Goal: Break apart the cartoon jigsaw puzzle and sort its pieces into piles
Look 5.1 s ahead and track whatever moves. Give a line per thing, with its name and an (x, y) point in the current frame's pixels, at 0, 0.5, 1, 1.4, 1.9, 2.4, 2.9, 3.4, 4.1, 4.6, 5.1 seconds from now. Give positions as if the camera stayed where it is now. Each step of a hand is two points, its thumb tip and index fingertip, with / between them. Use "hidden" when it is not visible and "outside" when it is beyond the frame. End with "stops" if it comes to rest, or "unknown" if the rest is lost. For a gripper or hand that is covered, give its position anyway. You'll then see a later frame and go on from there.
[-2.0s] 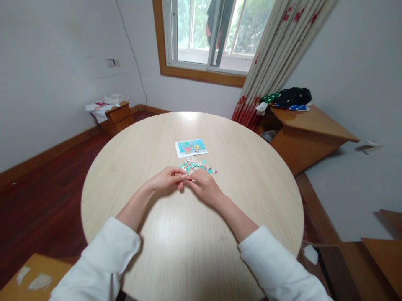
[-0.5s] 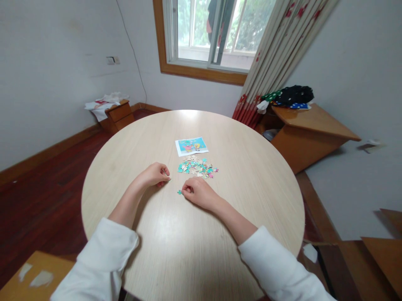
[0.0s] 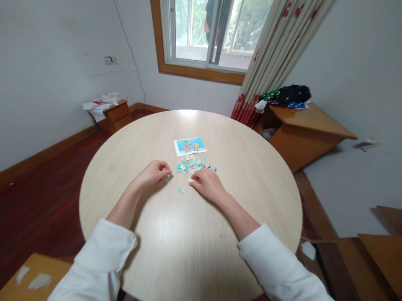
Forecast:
pink jigsaw piece: (190, 181) (189, 183) (189, 184) (181, 185) (172, 186) stops
left hand: (174, 174)/(171, 175) (183, 174)/(177, 177) (173, 162)/(169, 166) (156, 153)/(154, 157) (173, 164)/(176, 164) (173, 168)/(178, 170) (172, 164)/(174, 166) (175, 171)/(173, 173) (175, 172)/(172, 172) (170, 171)/(169, 171) (173, 170)/(170, 171)
right hand: (190, 183)/(191, 181) (190, 181)/(192, 188) (190, 183)/(193, 186) (175, 191)/(175, 188) (184, 174)/(182, 169) (190, 168)/(186, 167) (183, 182)/(178, 185) (187, 178)/(182, 178) (187, 176)/(179, 172) (188, 174)/(188, 172) (189, 172)/(188, 174)

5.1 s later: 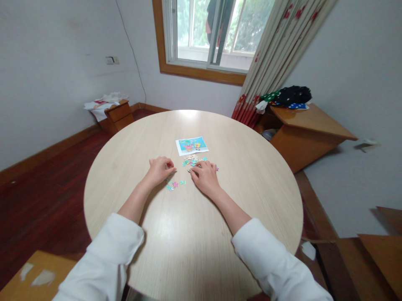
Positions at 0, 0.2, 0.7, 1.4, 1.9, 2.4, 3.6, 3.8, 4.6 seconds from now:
left hand: (175, 169)/(173, 170) (175, 169)/(173, 170) (175, 168)/(172, 169) (176, 168)/(173, 170) (182, 173)/(182, 173) (180, 174)/(179, 175) (175, 165)/(174, 170) (182, 170)/(179, 172) (176, 171)/(175, 169)
right hand: (191, 171)/(190, 173) (192, 171)/(190, 173) (192, 169)/(190, 170) (181, 176)/(185, 179) (192, 173)/(191, 171) (186, 180)/(187, 180) (198, 174)/(198, 174) (198, 174)/(198, 173) (187, 180)/(189, 183)

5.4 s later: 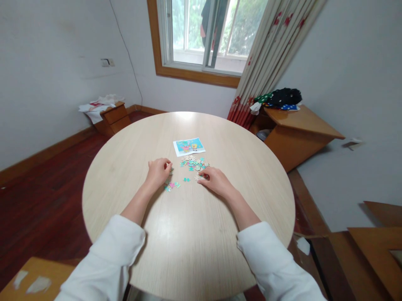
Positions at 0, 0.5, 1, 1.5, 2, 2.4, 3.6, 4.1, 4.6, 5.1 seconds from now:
pile of jigsaw pieces: (195, 165) (195, 165) (196, 169) (189, 171) (183, 173) (182, 175) (187, 174) stops
left hand: (170, 164)/(171, 167) (168, 163)/(167, 169) (169, 172)/(166, 167) (179, 180)/(181, 174) (177, 180)/(176, 170) (168, 170)/(170, 170) (161, 167)/(164, 171) (160, 167)/(162, 171) (164, 159)/(167, 162) (175, 142)/(176, 144)
right hand: (199, 181)/(199, 177) (200, 180)/(199, 178) (202, 178)/(201, 175) (195, 179)/(190, 175) (185, 172)/(185, 165) (187, 168)/(187, 172) unknown

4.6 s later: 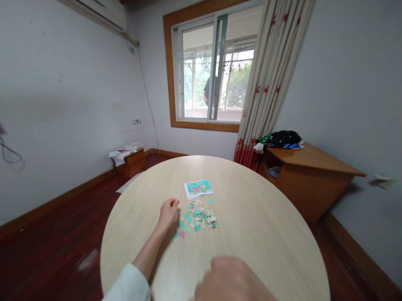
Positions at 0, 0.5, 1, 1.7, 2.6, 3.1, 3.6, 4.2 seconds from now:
cartoon reference picture sheet: (199, 188) (197, 188) (197, 190) (210, 183) (211, 194) (207, 189) stops
pile of jigsaw pieces: (197, 218) (197, 218) (197, 218) (197, 218) (202, 227) (197, 226) (194, 225) (196, 222)
left hand: (176, 201)/(179, 205) (186, 185)/(186, 186) (185, 181)/(184, 183) (186, 185)/(187, 187) (191, 214)/(195, 213) (185, 210)/(184, 207) (189, 209)/(188, 207) (188, 217)/(194, 215)

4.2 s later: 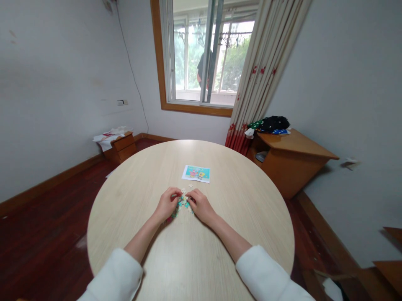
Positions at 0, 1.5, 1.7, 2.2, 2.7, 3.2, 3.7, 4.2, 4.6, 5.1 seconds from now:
left hand: (177, 198)/(182, 196) (180, 193)/(181, 193) (178, 192)/(179, 193) (182, 199)/(184, 198) (175, 217)/(171, 195) (188, 215)/(180, 191) (191, 204)/(185, 187) (169, 229)/(167, 198) (173, 228)/(168, 201) (172, 227)/(168, 201)
right hand: (189, 199)/(184, 198) (195, 195)/(191, 195) (197, 192)/(192, 191) (190, 207)/(186, 204) (197, 211)/(196, 195) (187, 209)/(192, 190) (191, 192)/(188, 186) (210, 224)/(212, 196) (207, 224)/(209, 202) (206, 224)/(209, 202)

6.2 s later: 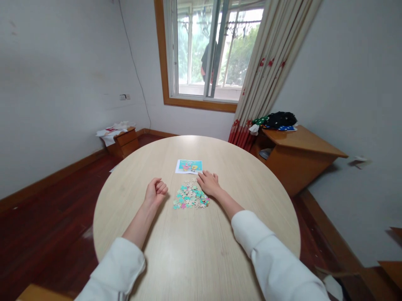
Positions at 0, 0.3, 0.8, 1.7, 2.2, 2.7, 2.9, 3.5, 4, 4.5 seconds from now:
left hand: (162, 179)/(152, 187) (160, 181)/(150, 188) (165, 182)/(155, 188) (178, 209)/(177, 191) (184, 198)/(188, 196) (182, 194)/(185, 195) (182, 194)/(185, 195) (182, 198)/(181, 195) (181, 196)/(181, 198) (182, 189)/(178, 189)
right hand: (198, 178)/(197, 174) (181, 201)/(183, 184) (192, 192)/(187, 189) (199, 198)/(196, 193) (201, 190)/(196, 187) (200, 192)/(195, 189) (195, 201)/(193, 195) (199, 191)/(200, 193) (201, 189)/(200, 191) (203, 188)/(201, 188)

